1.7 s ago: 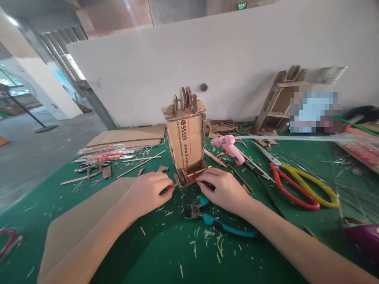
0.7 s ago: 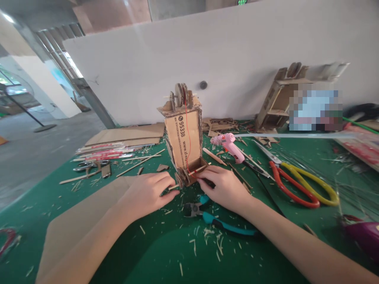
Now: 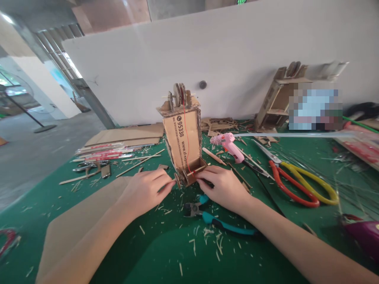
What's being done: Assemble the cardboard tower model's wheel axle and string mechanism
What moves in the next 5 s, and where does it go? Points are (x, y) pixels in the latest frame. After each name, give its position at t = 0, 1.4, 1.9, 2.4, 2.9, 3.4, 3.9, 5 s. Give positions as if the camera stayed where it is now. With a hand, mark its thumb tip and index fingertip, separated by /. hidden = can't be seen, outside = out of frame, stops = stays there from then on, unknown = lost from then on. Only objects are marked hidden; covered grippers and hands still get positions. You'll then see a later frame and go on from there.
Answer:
right hand: (201, 179)/(195, 180) (201, 179)/(196, 182) (201, 179)/(196, 182) (202, 179)/(197, 181) (206, 173)/(199, 168) (198, 174)/(194, 171) (193, 175)/(190, 173) (192, 173)/(192, 176)

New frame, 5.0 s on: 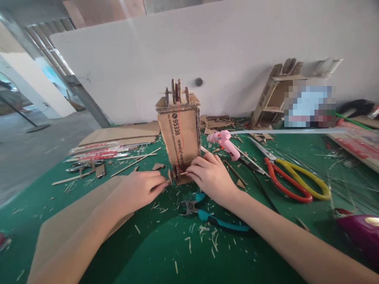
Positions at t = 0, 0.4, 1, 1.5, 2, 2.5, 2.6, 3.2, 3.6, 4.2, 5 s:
left hand: (166, 183)/(163, 189) (165, 183)/(163, 188) (165, 182)/(163, 187) (164, 180)/(164, 183) (164, 177)/(163, 178) (163, 177)/(161, 181) (162, 178)/(163, 182) (163, 180)/(164, 183) (164, 180)/(163, 182) (165, 179)/(163, 182) (164, 176)/(166, 170)

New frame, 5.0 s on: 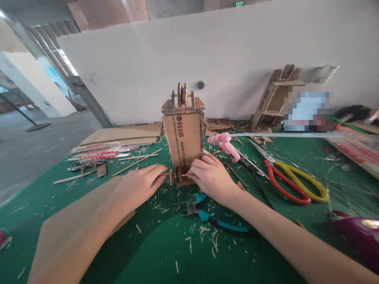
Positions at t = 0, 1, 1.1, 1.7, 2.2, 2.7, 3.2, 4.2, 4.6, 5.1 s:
left hand: (165, 176)/(167, 171) (163, 176)/(167, 176) (164, 176)/(168, 174) (164, 179)/(165, 180) (164, 177)/(168, 173) (164, 177)/(168, 173) (165, 177)/(168, 171) (164, 181)/(165, 182) stops
right hand: (189, 173)/(193, 176) (189, 174)/(194, 177) (189, 174)/(194, 176) (194, 173)/(194, 177) (192, 172)/(194, 177) (192, 172)/(194, 177) (192, 175)/(191, 172) (191, 173)/(187, 172) stops

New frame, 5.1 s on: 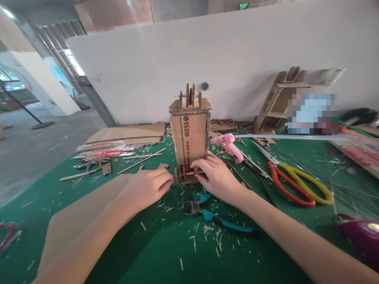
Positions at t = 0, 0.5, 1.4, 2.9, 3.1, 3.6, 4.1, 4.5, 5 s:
left hand: (171, 181)/(170, 184) (171, 180)/(171, 183) (169, 176)/(172, 174) (172, 179)/(171, 182) (171, 179)/(171, 182) (171, 177)/(170, 177) (171, 176)/(172, 177) (169, 175)/(171, 177) (168, 177)/(168, 179)
right hand: (199, 172)/(192, 169) (199, 174)/(191, 169) (195, 170)/(190, 167) (205, 169)/(197, 160) (208, 172)/(199, 160) (214, 174)/(208, 166) (216, 171)/(212, 169) stops

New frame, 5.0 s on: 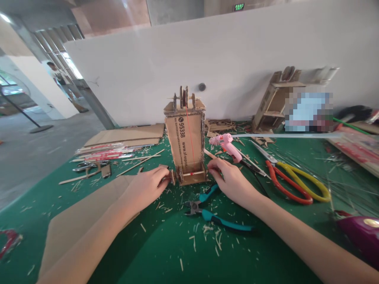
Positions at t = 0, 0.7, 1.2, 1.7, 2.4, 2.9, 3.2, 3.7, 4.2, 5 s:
left hand: (167, 178)/(167, 180) (168, 179)/(169, 180) (168, 179)/(168, 183) (171, 183)/(169, 185) (168, 176)/(169, 175) (168, 179)/(166, 180) (168, 182)/(167, 185) (167, 183)/(165, 187) (167, 182)/(170, 184) (167, 185)/(165, 188)
right hand: (213, 169)/(209, 170) (201, 180)/(193, 173) (205, 177)/(198, 170) (206, 176)/(198, 167) stops

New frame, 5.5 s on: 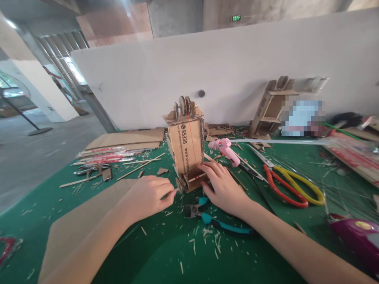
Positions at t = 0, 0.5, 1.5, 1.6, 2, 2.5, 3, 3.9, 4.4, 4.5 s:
left hand: (173, 191)/(168, 197) (172, 187)/(171, 189) (174, 189)/(170, 195) (173, 188)/(170, 194) (172, 186)/(169, 187) (169, 184)/(164, 191) (172, 186)/(166, 192) (178, 195)/(172, 197) (182, 195)/(178, 200) (166, 164)/(172, 166)
right hand: (206, 180)/(198, 168) (206, 181)/(198, 168) (206, 180)/(197, 167) (206, 180)/(197, 167) (206, 180)/(197, 169) (205, 182)/(197, 168) (205, 181)/(197, 169) (203, 180)/(197, 166) (197, 146)/(197, 128) (190, 128)/(195, 107)

